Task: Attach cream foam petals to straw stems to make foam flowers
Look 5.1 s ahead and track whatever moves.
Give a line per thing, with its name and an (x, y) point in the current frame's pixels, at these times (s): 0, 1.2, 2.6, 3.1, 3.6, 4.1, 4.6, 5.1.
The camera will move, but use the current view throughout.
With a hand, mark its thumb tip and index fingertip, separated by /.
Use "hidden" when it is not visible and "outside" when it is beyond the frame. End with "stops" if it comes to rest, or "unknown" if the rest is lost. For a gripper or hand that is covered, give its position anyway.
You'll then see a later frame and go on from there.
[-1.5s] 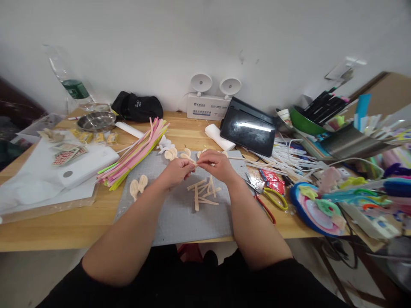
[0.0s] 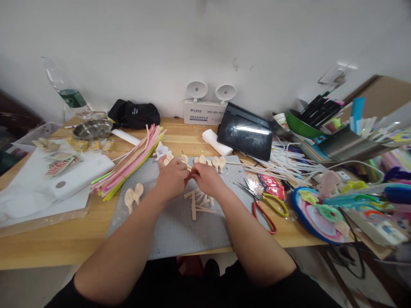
cream fuzzy petal with stem: (190, 170) (196, 173) (190, 172) (189, 166) (186, 161) (195, 166) (194, 168) (195, 170)
left hand: (190, 177)/(191, 180) (196, 179)/(193, 183) (189, 176)/(189, 180) (188, 165)/(187, 165) (191, 167)/(191, 172) (193, 169)/(192, 180) (194, 172)/(194, 178) (193, 174)/(193, 181)
right hand: (193, 175)/(192, 176) (196, 177)/(198, 174) (191, 173)/(192, 174) (192, 167)/(193, 167) (192, 167)/(193, 168) (193, 167)/(201, 172) (195, 163)/(196, 172) (197, 162)/(197, 172)

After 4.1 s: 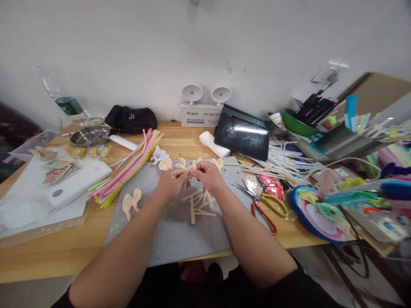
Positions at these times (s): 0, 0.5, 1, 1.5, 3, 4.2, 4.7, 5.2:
cream fuzzy petal with stem: (191, 169) (191, 172) (192, 173) (187, 173) (193, 175) (112, 216) (115, 215) (106, 218)
left hand: (190, 173)/(189, 184) (191, 175)/(191, 182) (190, 177)/(190, 184) (187, 176)/(184, 182) (193, 186)/(193, 192) (115, 223)/(108, 216) (117, 225)/(121, 218) (113, 227)/(113, 220)
right hand: (190, 170)/(198, 175) (192, 166)/(193, 175) (193, 165)/(194, 175) (189, 168)/(190, 178) (195, 167)/(199, 175) unknown

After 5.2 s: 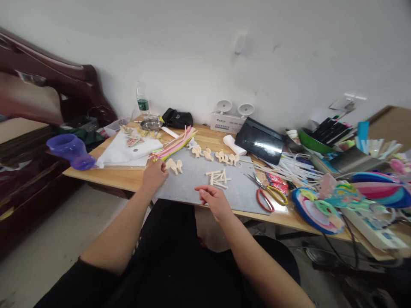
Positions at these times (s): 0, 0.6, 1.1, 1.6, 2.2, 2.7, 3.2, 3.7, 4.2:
cream fuzzy petal with stem: (164, 164) (192, 183) (192, 191) (166, 169) (170, 159) (179, 158) (179, 160) (181, 163) (183, 159)
cream fuzzy petal with stem: (172, 164) (172, 164) (172, 164) (172, 164) (176, 160) (178, 159) stops
left hand: (167, 170)/(166, 168) (194, 187)/(192, 195) (192, 195)/(193, 200) (169, 177)/(172, 177) (171, 165)/(171, 169) (177, 163)/(177, 167) (177, 165)/(177, 171) (178, 165)/(175, 162) (179, 162)/(178, 163)
right hand: (199, 189)/(195, 188) (195, 176)/(196, 187) (193, 182)/(193, 195) (183, 171)/(183, 174) (180, 162)/(181, 158) (184, 157)/(185, 155) (181, 154)/(181, 154) (227, 176)/(225, 174) (215, 186)/(212, 185)

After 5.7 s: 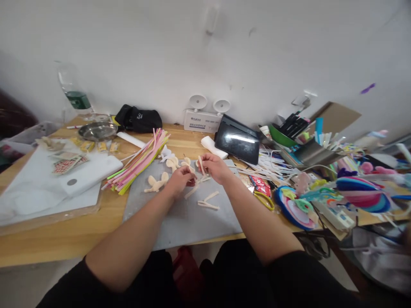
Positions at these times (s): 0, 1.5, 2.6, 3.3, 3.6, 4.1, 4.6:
bunch of short cream pipe-cleaner stems: (200, 166) (194, 175) (194, 168) (189, 167) stops
left hand: (196, 177)/(191, 176) (201, 177)/(200, 176) (195, 175)/(193, 179) (194, 168)/(190, 165) (186, 162)/(186, 165) (184, 161)/(182, 164) (188, 165)/(186, 168)
right hand: (201, 166)/(201, 164) (200, 172)/(194, 173) (203, 169)/(197, 167) (198, 171)/(196, 172) (197, 173)/(196, 174) (195, 177)/(193, 179) (194, 176)/(192, 177)

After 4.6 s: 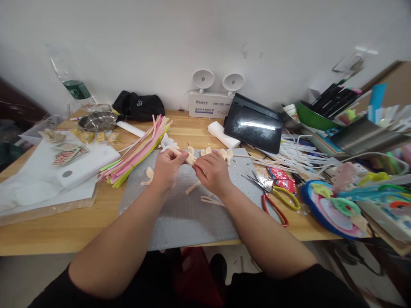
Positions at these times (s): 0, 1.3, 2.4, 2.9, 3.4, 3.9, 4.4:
bunch of short cream pipe-cleaner stems: (187, 158) (194, 154) (200, 157) (202, 155) (201, 154) (203, 166) (197, 174)
left hand: (186, 153)/(184, 156) (194, 158)/(190, 160) (193, 163)/(192, 165) (192, 164)/(191, 165) (194, 162)/(192, 164) (204, 166)/(202, 168) (198, 159)/(194, 161)
right hand: (194, 166)/(192, 168) (208, 156)/(206, 153) (208, 153)/(213, 153) (211, 151)/(215, 152) (206, 156)/(212, 156) (202, 163)/(208, 163) (194, 169)/(200, 169)

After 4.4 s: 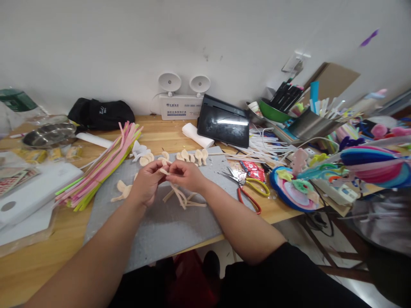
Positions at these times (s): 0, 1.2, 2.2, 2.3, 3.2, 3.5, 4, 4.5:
bunch of short cream pipe-cleaner stems: (171, 181) (161, 170) (164, 180) (165, 182) (162, 178) (158, 171) (160, 166) (154, 167)
left hand: (170, 167)/(167, 169) (145, 158)/(147, 163) (164, 164)/(159, 174) (166, 165)/(161, 175) (160, 166)/(156, 174) (156, 162)/(155, 168) (163, 164)/(162, 170) (153, 160)/(153, 166)
right hand: (167, 177)/(174, 176) (173, 171)/(176, 173) (166, 176)/(165, 178) (166, 176)/(166, 179) (166, 178)/(166, 183) (165, 178)/(161, 178) (160, 177)/(161, 183) (156, 180)/(158, 190)

